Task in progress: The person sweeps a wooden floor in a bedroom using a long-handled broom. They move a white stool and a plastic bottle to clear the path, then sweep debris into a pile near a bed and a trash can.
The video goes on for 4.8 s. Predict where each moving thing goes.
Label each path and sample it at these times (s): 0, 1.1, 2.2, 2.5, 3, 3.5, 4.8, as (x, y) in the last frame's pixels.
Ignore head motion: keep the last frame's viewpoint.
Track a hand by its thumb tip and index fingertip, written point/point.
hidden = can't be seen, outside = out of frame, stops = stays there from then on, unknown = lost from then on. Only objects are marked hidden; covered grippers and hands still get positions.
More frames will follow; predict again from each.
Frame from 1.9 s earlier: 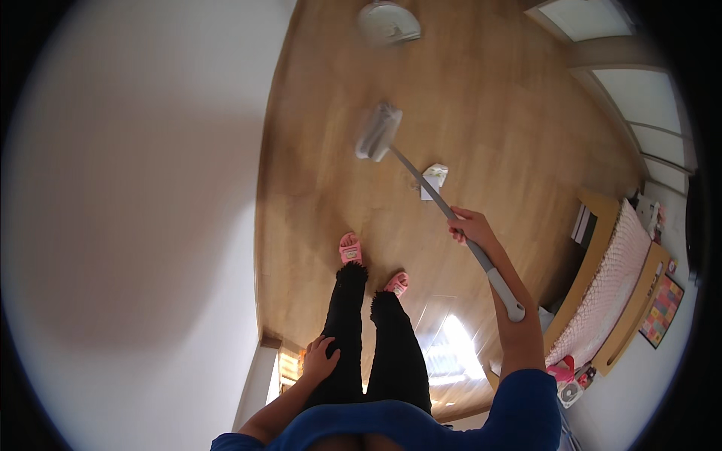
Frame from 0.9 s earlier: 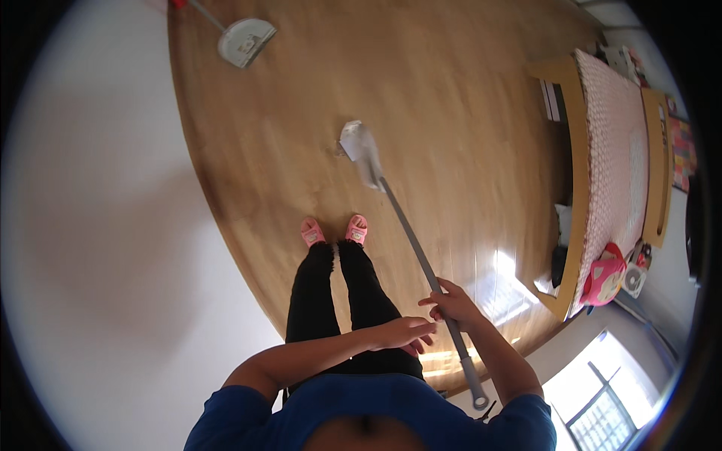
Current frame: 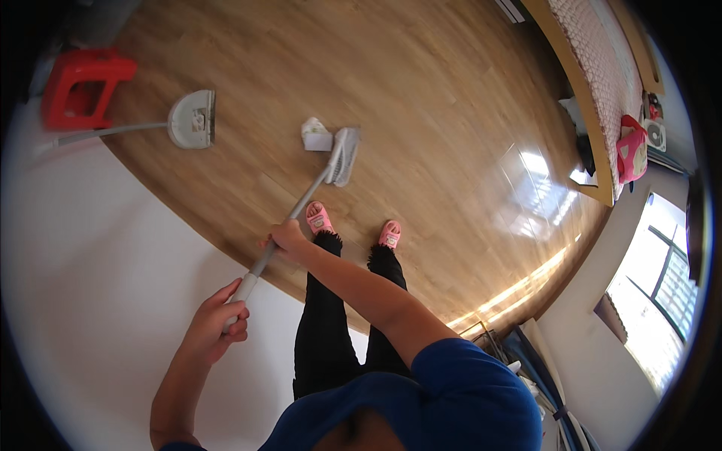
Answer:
grey long-handled broom: (292, 216) (288, 189) (405, 119) (516, 136) (393, 61) (535, 102) (538, 52)
left hand: (241, 310)/(243, 281) (235, 292)/(242, 271) (421, 243)/(398, 221) (514, 167)/(504, 160) (426, 108)/(401, 114) (539, 105)/(530, 108) (518, 142)/(514, 142)
right hand: (270, 231)/(275, 228) (261, 220)/(271, 215) (382, 169)/(389, 161) (493, 151)/(493, 154) (367, 101)/(375, 99) (518, 119)/(517, 122) (538, 52)/(536, 53)

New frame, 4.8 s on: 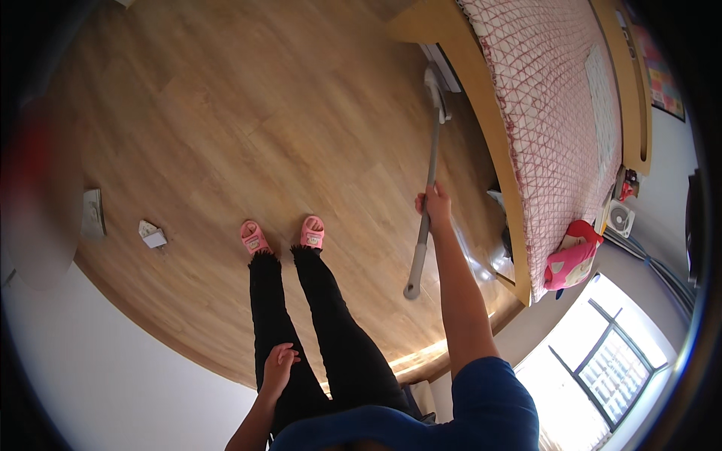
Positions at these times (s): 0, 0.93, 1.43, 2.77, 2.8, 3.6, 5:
grey long-handled broom: (431, 180) (290, 227) (287, 155) outside outside hidden hidden
left hand: (291, 352)/(292, 345) (284, 354)/(286, 347) (242, 349)/(232, 338) outside outside unknown
right hand: (427, 184)/(431, 178) (290, 252)/(299, 236) (281, 174)/(288, 170) outside outside unknown

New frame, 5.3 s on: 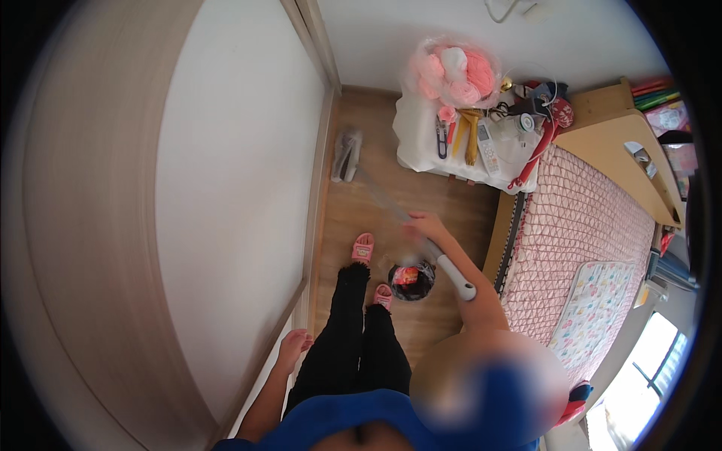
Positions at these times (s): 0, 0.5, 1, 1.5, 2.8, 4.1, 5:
grey long-handled broom: (400, 214) (392, 163) (393, 169) (379, 186) (383, 259) (440, 304) (440, 306)
left hand: (302, 335)/(307, 331) (305, 311)/(309, 310) (304, 306)/(308, 305) (303, 312)/(308, 311) (316, 315)/(318, 314) (344, 337)/(346, 334) (361, 326)/(363, 322)
right hand: (405, 223)/(403, 220) (392, 171)/(391, 172) (396, 179)/(396, 180) (383, 196)/(384, 190) (386, 272)/(386, 260) (442, 312)/(443, 303) (431, 337)/(432, 330)

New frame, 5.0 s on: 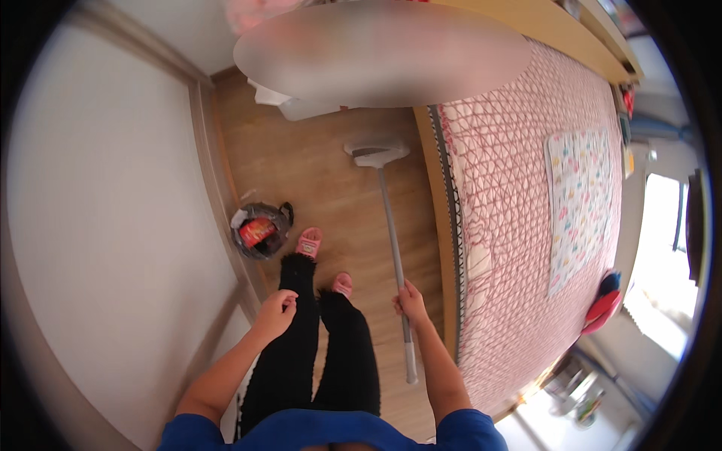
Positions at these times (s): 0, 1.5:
grey long-handled broom: (395, 248) (412, 168)
left hand: (295, 305)/(296, 299) (337, 287)/(338, 284)
right hand: (400, 288)/(400, 280) (414, 180)/(416, 172)

